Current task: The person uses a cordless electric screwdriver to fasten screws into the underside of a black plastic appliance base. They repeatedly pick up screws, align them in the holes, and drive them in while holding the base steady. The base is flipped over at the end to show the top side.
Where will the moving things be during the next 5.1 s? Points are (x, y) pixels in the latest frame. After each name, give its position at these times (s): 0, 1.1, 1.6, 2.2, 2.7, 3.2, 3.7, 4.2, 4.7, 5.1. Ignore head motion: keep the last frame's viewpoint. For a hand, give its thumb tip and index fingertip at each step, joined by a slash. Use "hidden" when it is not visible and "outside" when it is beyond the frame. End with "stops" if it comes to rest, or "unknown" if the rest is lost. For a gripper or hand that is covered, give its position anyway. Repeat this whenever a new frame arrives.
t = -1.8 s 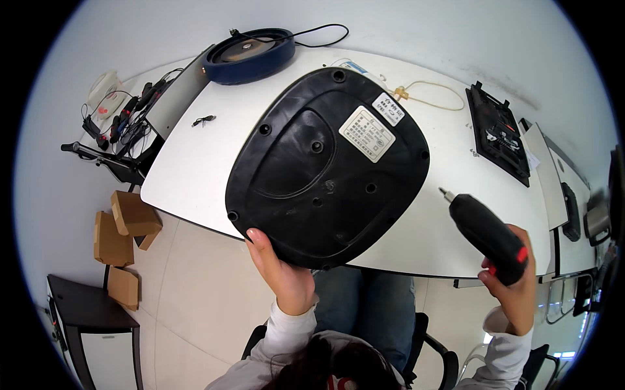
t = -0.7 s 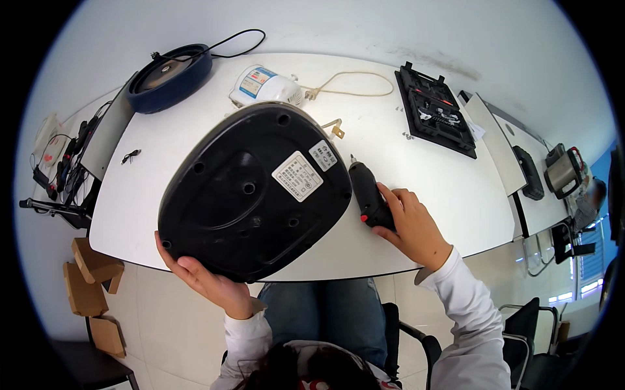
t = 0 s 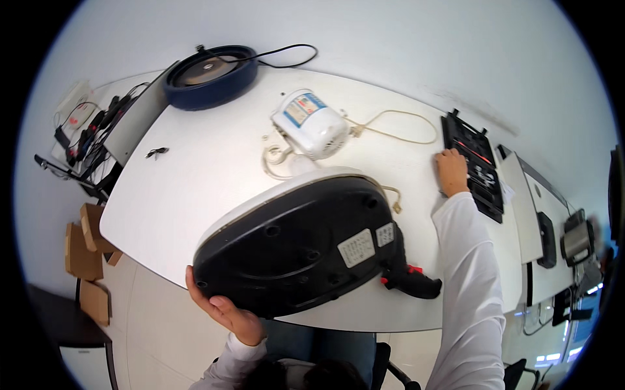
black plastic fan base: (293, 246) (281, 229) (281, 233) (282, 237) (283, 240) (286, 240) (290, 242) (297, 244) (304, 246) (308, 245)
black and red cordless screwdriver: (403, 271) (403, 271) (403, 271) (403, 271) (397, 252) (450, 291) (425, 279) (429, 281) (460, 265) (439, 267)
small metal screw: hidden (323, 165) (328, 176) (333, 186) (333, 186) (333, 186) hidden hidden hidden hidden
left hand: (208, 299)/(185, 264) (194, 277)/(185, 239) (198, 277)/(188, 240) unknown
right hand: (439, 162)/(438, 160) (342, 170)/(338, 159) (331, 172)/(324, 161) (394, 220)/(407, 174) (404, 283)/(410, 256) (422, 337)/(430, 303) (401, 329)/(412, 292) (403, 325)/(420, 304) (446, 314)/(453, 292) (418, 312)/(432, 283)

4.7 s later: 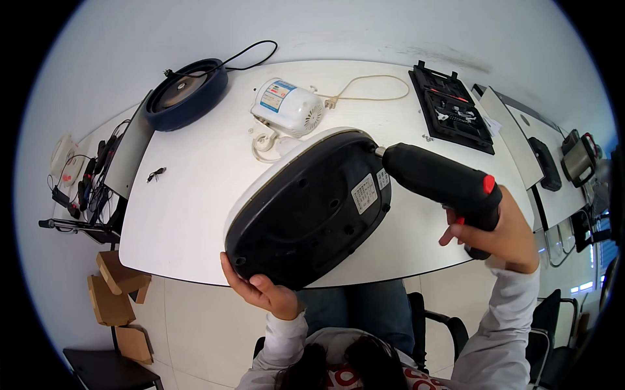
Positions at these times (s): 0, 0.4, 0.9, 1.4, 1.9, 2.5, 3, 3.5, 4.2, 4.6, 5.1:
black plastic fan base: (308, 209) (310, 206) (310, 207) (316, 208) (315, 206) (307, 213) (306, 216) (300, 215) (292, 218) (293, 215) (294, 213)
black and red cordless screwdriver: (449, 185) (432, 194) (424, 198) (436, 174) (433, 172) (426, 183) (400, 197) (410, 205) stops
left hand: (249, 280)/(216, 252) (259, 283)/(221, 255) (249, 280)/(224, 245) (337, 140)/(352, 106) (349, 147)/(362, 131) (295, 160)/(314, 123) (284, 159)/(305, 126) (278, 157)/(298, 131) (278, 160)/(297, 132) (273, 155)/(288, 126) (277, 147)/(297, 123)
right hand: (452, 234)/(452, 213) (426, 241)/(432, 212) (414, 243)/(424, 216) (436, 216)/(435, 197) (434, 213)/(430, 193) (426, 214)/(433, 194) (410, 226)/(417, 201) (351, 179)/(354, 166) (327, 171)/(335, 154) (327, 164)/(334, 147) (334, 161)/(339, 141)

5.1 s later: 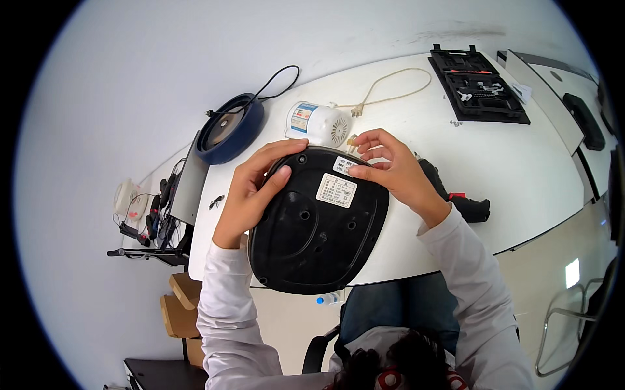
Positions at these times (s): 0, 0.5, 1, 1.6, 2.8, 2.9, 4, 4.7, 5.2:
black plastic fan base: (318, 220) (315, 221) (307, 222) (307, 226) (304, 225) (304, 225) (311, 229) stops
black and red cordless screwdriver: (447, 198) (447, 198) (447, 198) (447, 198) (447, 198) (447, 198) (433, 180) (407, 156) (400, 160)
left hand: (290, 169)/(304, 146) (286, 174)/(297, 141) (289, 194)/(294, 147) (282, 168)/(305, 142) (294, 189)/(302, 146) (295, 189)/(303, 146) (298, 185)/(314, 147) (303, 184)/(320, 143) (304, 181)/(322, 143)
right hand: (348, 170)/(353, 150) (357, 168)/(353, 154) (358, 167)/(350, 156) (327, 164)/(319, 145) (323, 158)/(316, 146) (325, 158)/(317, 144) (439, 226)/(438, 202) (417, 201)/(421, 180) (407, 208)/(411, 173)

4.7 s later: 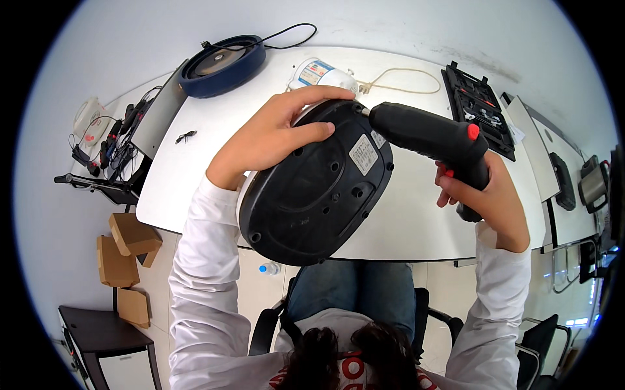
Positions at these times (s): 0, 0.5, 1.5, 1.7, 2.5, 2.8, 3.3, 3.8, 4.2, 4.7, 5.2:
black and red cordless screwdriver: (436, 141) (434, 142) (421, 163) (427, 155) (436, 140) (437, 139) (440, 144) (436, 145) (455, 149) (459, 166) (456, 175)
left hand: (325, 132)/(353, 97) (325, 130)/(354, 99) (329, 132)/(355, 101) (329, 131)/(357, 100) (335, 128)/(361, 100) (333, 128)/(359, 101) (327, 130)/(351, 101) (326, 132)/(348, 98) (318, 132)/(339, 95) (312, 132)/(331, 94) (323, 134)/(337, 97)
right hand: (437, 185)/(441, 167) (433, 187)/(439, 157) (407, 204)/(418, 175) (418, 197)/(425, 172) (432, 180)/(436, 162) (435, 181)/(439, 156) (437, 188)/(439, 160) (429, 188)/(434, 162) (505, 170)/(436, 169) (494, 203)/(445, 168) (474, 220)/(452, 183)

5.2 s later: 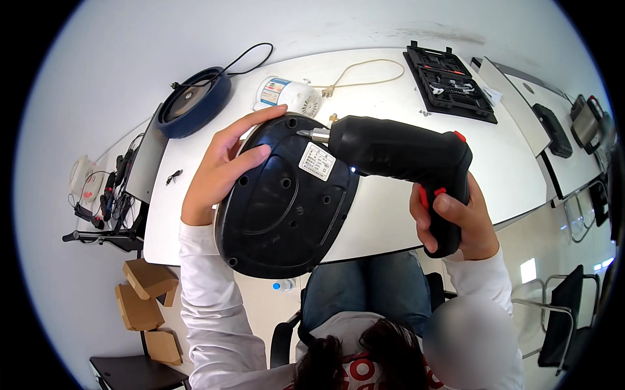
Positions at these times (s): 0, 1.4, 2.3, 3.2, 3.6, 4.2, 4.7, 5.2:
black and red cordless screwdriver: (410, 156) (393, 140) (371, 131) (368, 125) (371, 126) (367, 130) (368, 127) (367, 125)
right hand: (436, 198)/(413, 165) (399, 183)/(398, 146) (368, 174)/(388, 128) (376, 149)/(387, 122) (378, 150)/(387, 123) (377, 155)/(384, 126) (379, 149)/(382, 120) (377, 147)/(380, 118)

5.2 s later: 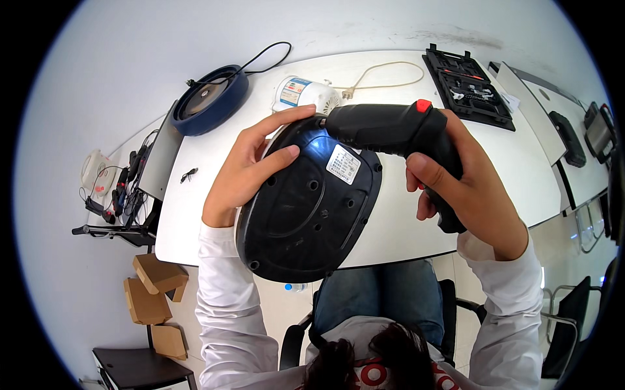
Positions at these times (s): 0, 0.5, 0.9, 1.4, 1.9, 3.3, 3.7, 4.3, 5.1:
black and red cordless screwdriver: (395, 132) (393, 134) (394, 133) (407, 142) (384, 141) (377, 139) (378, 138) (383, 143) (455, 181)
left hand: (299, 154)/(314, 113) (297, 155)/(314, 112) (297, 155)/(313, 112) (277, 164)/(290, 117) (278, 165)/(291, 115) (278, 162)/(297, 113) unknown
right hand: (408, 156)/(408, 124) (402, 159)/(405, 127) (401, 158)/(404, 130) (423, 169)/(416, 131) (398, 163)/(394, 135) (383, 167)/(389, 131) (382, 165)/(388, 128) (397, 171)/(396, 131) (473, 193)/(461, 179)

